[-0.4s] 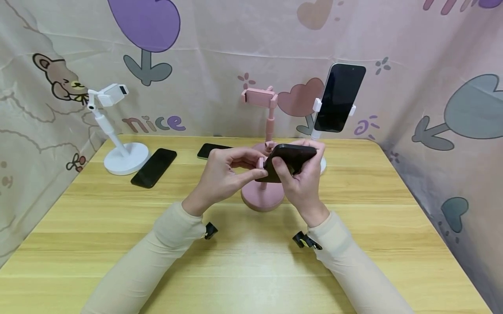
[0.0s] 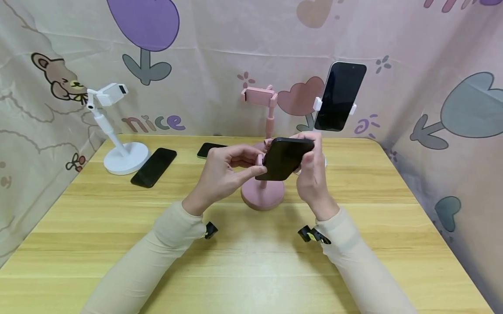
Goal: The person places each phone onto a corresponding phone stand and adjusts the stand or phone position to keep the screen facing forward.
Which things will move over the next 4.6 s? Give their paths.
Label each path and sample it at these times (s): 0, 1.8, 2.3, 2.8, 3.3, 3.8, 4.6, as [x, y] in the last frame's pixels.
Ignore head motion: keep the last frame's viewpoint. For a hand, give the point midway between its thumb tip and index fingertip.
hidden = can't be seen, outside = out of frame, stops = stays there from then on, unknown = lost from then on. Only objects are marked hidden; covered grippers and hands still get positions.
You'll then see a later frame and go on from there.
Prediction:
black smartphone: [284, 158] [281, 144] [280, 144] [282, 144] [284, 145] [290, 145] [317, 146]
pink phone stand: [263, 185] [265, 187] [265, 186] [265, 186] [265, 185] [265, 183] [281, 178]
left hand: [259, 167] [257, 150] [256, 150] [259, 151] [261, 151] [257, 140] [256, 141]

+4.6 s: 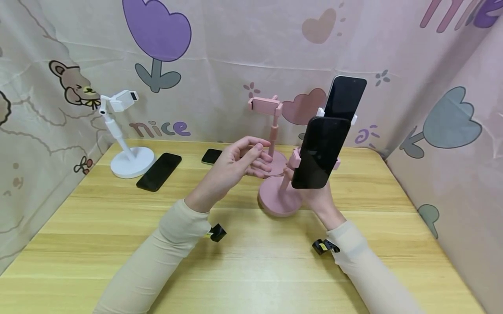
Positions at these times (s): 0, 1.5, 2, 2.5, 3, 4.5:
black smartphone: [320, 153] [392, 146] [400, 138] [401, 127] [396, 124] [388, 125]
pink phone stand: [284, 183] [346, 175] [352, 169] [357, 159] [356, 153] [350, 156]
right hand: [283, 170] [347, 163] [356, 154] [364, 142] [363, 137] [355, 138]

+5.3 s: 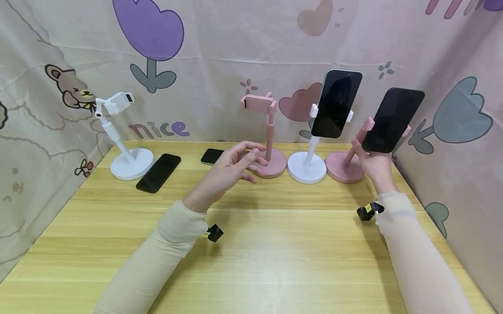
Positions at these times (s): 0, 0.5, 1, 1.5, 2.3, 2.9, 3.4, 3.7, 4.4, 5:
left hand: [258, 151] [255, 149] [255, 149] [252, 150] [246, 154] [239, 158] [235, 159] [233, 159] stops
right hand: [359, 134] [355, 144] [350, 155] [343, 161] [322, 167] [293, 163] [281, 145] [274, 134] [264, 124] [260, 126]

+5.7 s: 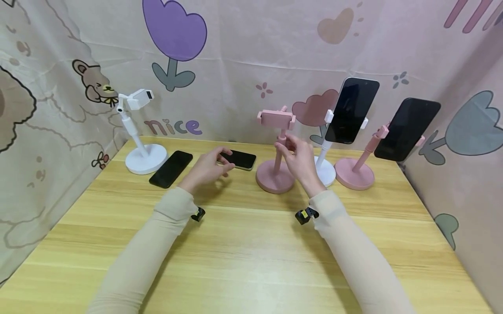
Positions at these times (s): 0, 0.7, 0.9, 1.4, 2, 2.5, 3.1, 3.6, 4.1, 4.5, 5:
pink phone stand: [280, 151] [275, 173] [274, 177] [276, 177] [276, 177] [275, 174] stops
left hand: [228, 159] [220, 163] [219, 163] [219, 162] [219, 160] [223, 154] [226, 155] [228, 157] [226, 158] [221, 159] [218, 166]
right hand: [272, 140] [268, 162] [268, 165] [269, 166] [268, 166] [268, 163] [272, 190] [266, 199] [264, 199] [262, 202] [256, 208]

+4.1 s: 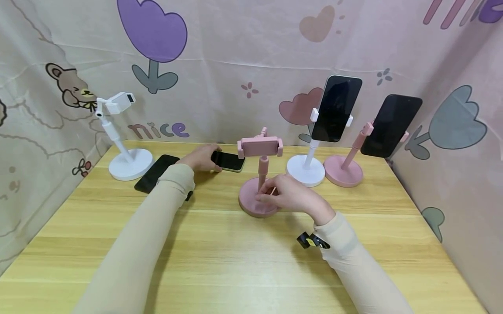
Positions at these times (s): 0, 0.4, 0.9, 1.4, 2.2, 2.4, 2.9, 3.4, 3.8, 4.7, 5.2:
green-edged smartphone: [226, 160] [224, 162] [221, 166] [215, 172] [208, 183] [208, 184] [208, 188] [212, 190] [213, 190] [206, 191] [202, 193]
left hand: [214, 160] [209, 162] [206, 168] [200, 176] [194, 194] [195, 198] [193, 199] [192, 199] [187, 192] [168, 174] [165, 171]
right hand: [252, 201] [250, 204] [244, 211] [229, 210] [221, 206] [219, 204] [211, 195] [212, 189] [207, 190] [196, 194] [192, 197]

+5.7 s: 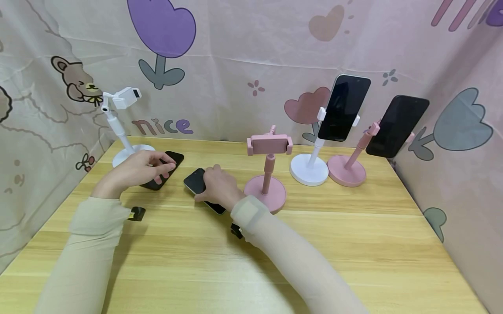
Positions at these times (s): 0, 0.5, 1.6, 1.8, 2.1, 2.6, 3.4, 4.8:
green-edged smartphone: [204, 189] [204, 187] [204, 183] [203, 182] [202, 181] [203, 183] [205, 183] [256, 150]
left hand: [167, 165] [168, 165] [172, 167] [173, 167] [173, 166] [177, 165] [180, 168] [199, 167]
right hand: [195, 189] [197, 184] [192, 177] [191, 176] [188, 174] [190, 173] [194, 172] [249, 139]

